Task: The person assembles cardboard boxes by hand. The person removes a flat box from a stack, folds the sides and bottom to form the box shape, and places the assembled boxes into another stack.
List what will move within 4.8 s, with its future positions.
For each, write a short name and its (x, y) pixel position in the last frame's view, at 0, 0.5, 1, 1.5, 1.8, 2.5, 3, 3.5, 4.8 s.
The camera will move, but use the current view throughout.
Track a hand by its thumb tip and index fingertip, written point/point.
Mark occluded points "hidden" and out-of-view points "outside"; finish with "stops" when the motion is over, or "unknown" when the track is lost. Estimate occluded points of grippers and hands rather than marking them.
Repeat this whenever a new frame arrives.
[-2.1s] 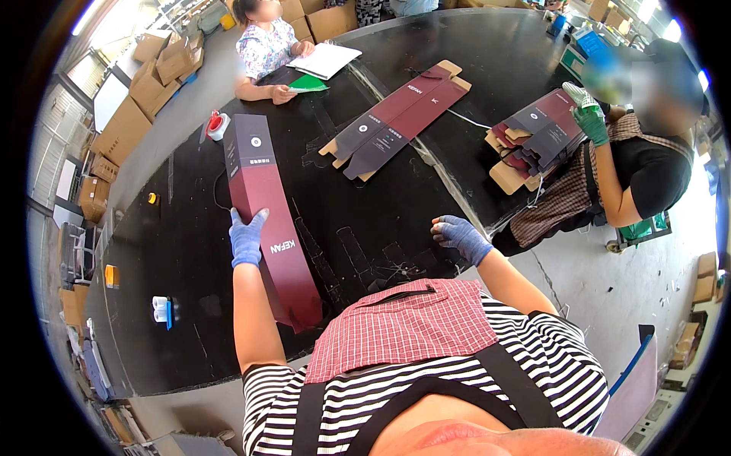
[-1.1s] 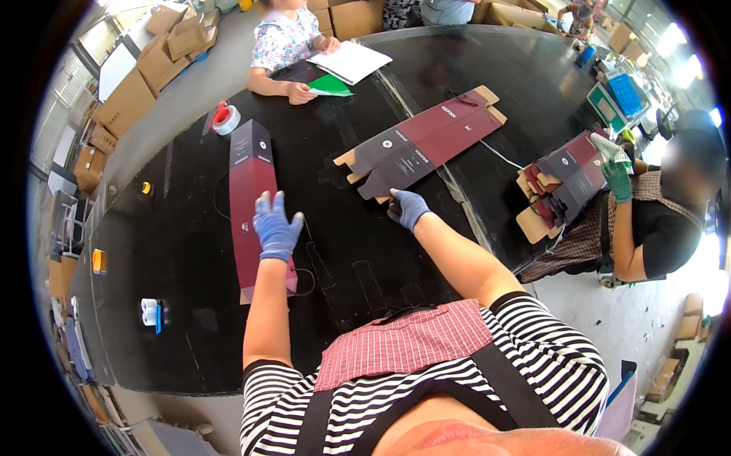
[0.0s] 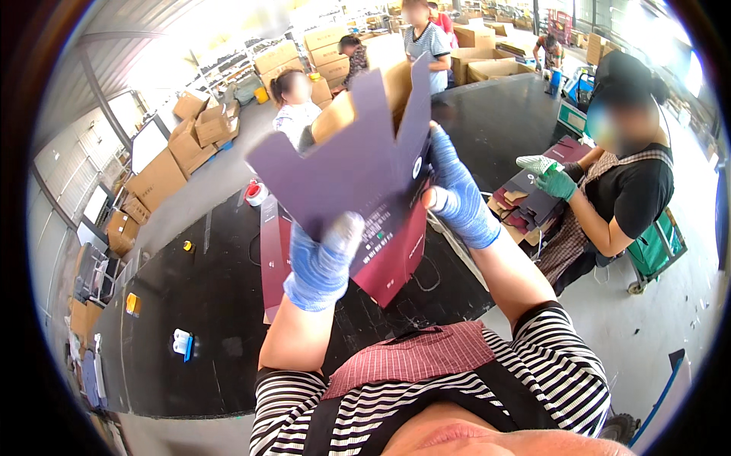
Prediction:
maroon and grey cardboard box: (365, 194) (401, 224) (361, 237) (363, 245) (364, 246) (362, 240) (365, 244) (361, 251) (364, 245)
left hand: (352, 214)/(334, 168) (380, 225)/(328, 148) (363, 263)/(320, 191) (382, 279)/(334, 210) (331, 273)/(290, 169) (343, 234)/(304, 175) (351, 264)/(320, 186) (354, 274)/(320, 197) (347, 262)/(350, 214)
right hand: (429, 203)/(422, 122) (446, 214)/(395, 177) (429, 240)/(419, 137) (393, 258)/(370, 223) (397, 256)/(372, 223) (401, 246)/(377, 202) (401, 256)/(381, 234) (388, 262)/(356, 176) (396, 290)/(377, 185)

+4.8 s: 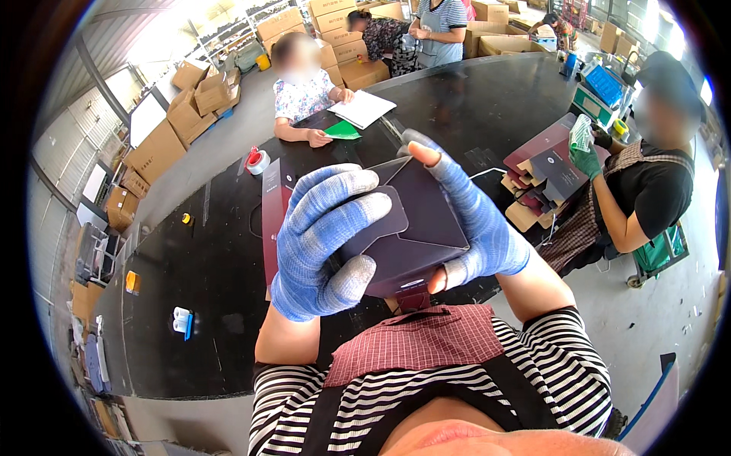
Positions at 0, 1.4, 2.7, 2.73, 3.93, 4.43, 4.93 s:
maroon and grey cardboard box: (394, 234) (395, 223) (437, 188) (435, 187) (289, 225) stops
left hand: (375, 256)/(381, 196) (378, 260)/(388, 225) (425, 274)/(390, 208) (424, 271)/(388, 204) (319, 251)/(308, 233) (328, 269)/(316, 253) (360, 291)/(352, 273)
right hand: (432, 290)/(412, 160) (422, 287)/(411, 197) (488, 159)/(468, 143) (487, 152)/(467, 139) (463, 271)/(460, 269) (464, 270)/(460, 270) (510, 233)/(506, 232)

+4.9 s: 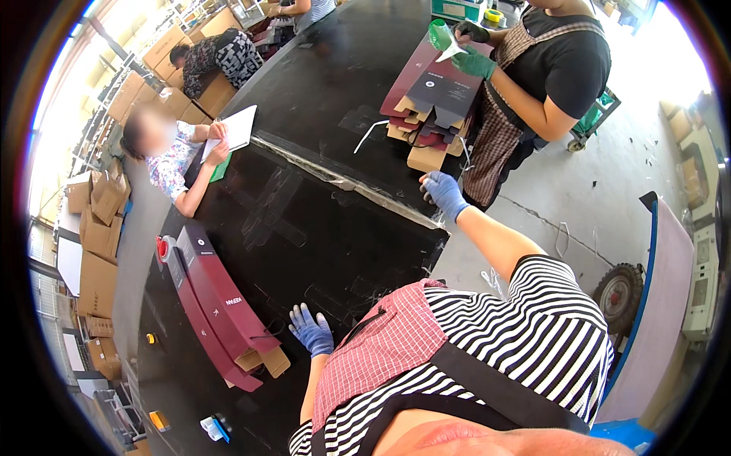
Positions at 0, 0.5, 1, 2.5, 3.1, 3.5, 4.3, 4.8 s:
left hand: (320, 315)/(302, 303) (319, 316)/(301, 305) (318, 314)/(301, 303) (319, 314)/(303, 303) (321, 306)/(305, 294) (327, 310)/(309, 300) (320, 313)/(306, 300) (344, 280)/(305, 270)
right hand: (424, 181)/(420, 181) (414, 228)/(412, 220) (416, 219)/(414, 214) (427, 128)/(422, 130) (400, 225)/(397, 209) (397, 225)/(395, 209) stops

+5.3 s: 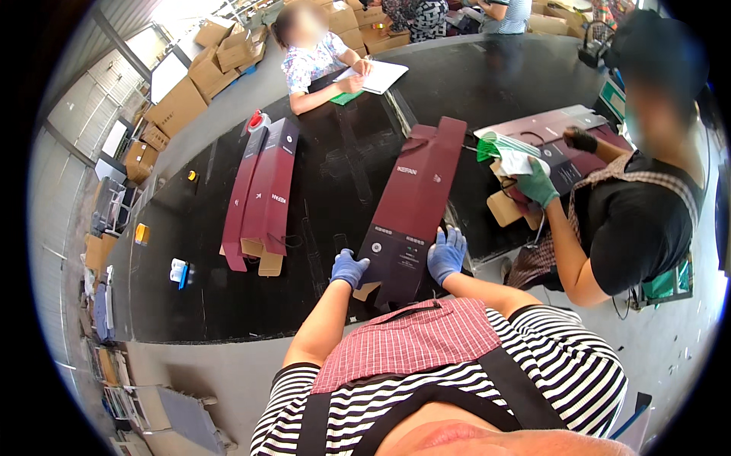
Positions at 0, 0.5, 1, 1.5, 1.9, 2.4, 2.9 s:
maroon and grey cardboard box: (411, 211) (387, 202) (288, 163) (300, 186) (313, 184) (326, 198) (318, 208)
left hand: (366, 260)/(350, 252) (330, 230)/(332, 216) (215, 223)/(230, 192) (253, 237)/(253, 195) (271, 242)/(239, 180) (211, 283)/(183, 171) (242, 256)/(178, 175)
right hand: (434, 245)/(441, 227) (411, 240)/(406, 212) (305, 174)/(300, 134) (284, 249)/(270, 156) (294, 258)/(288, 165) (348, 258)/(298, 199) (312, 216)/(281, 121)

